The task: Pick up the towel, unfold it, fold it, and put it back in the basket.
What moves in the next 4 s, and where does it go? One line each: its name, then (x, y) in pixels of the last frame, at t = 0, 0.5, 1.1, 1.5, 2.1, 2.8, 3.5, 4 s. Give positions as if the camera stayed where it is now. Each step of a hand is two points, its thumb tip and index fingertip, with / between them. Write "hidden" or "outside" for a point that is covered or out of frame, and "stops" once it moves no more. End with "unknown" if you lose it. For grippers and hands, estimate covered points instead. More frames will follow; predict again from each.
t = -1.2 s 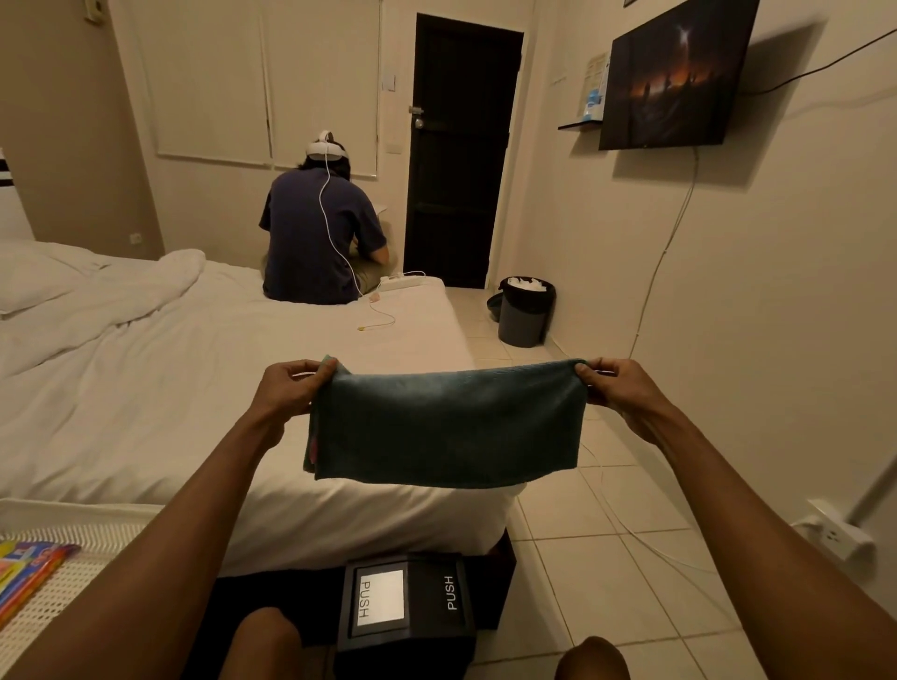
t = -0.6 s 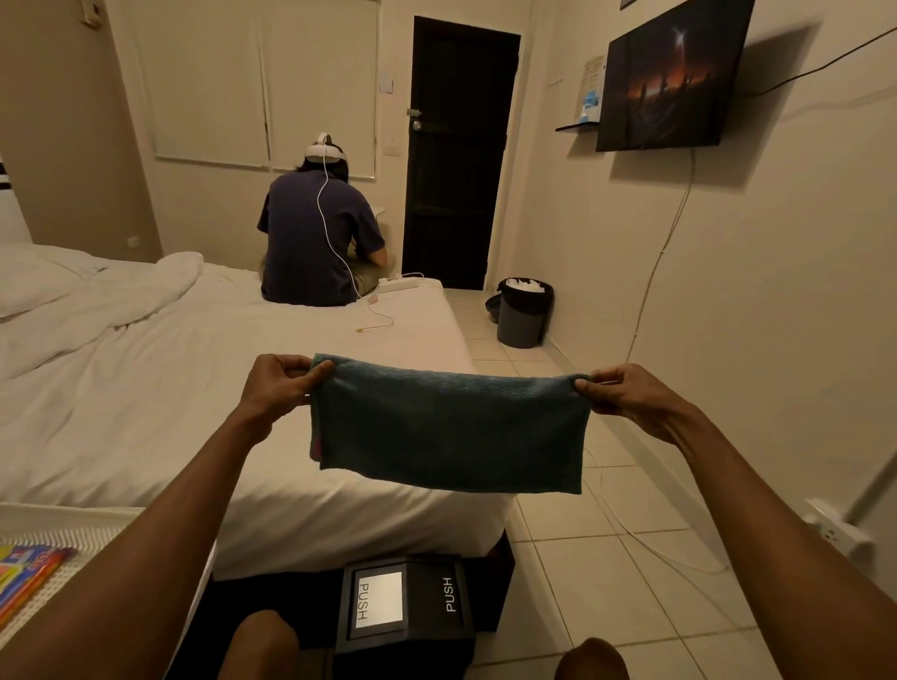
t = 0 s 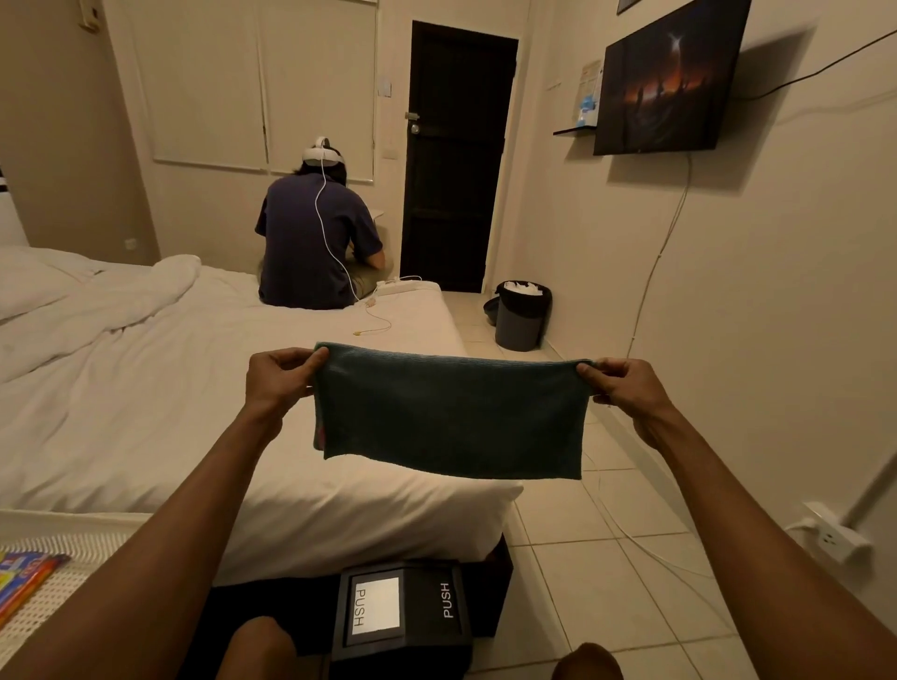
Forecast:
teal towel: (450, 415) (440, 480) (451, 461) (455, 460) (468, 435) (416, 422) (105, 492) (33, 635)
left hand: (326, 350)/(320, 352) (395, 384)/(387, 392) (448, 402)/(454, 396) (434, 416)/(460, 398) (429, 427)/(428, 414) (378, 368)/(372, 364) (11, 433)/(14, 425) outside
right hand: (582, 367)/(581, 372) (492, 397)/(496, 400) (459, 385)/(453, 391) (463, 395)/(457, 392) (498, 357)/(485, 363) (482, 377)/(476, 373) (199, 419)/(190, 425) outside

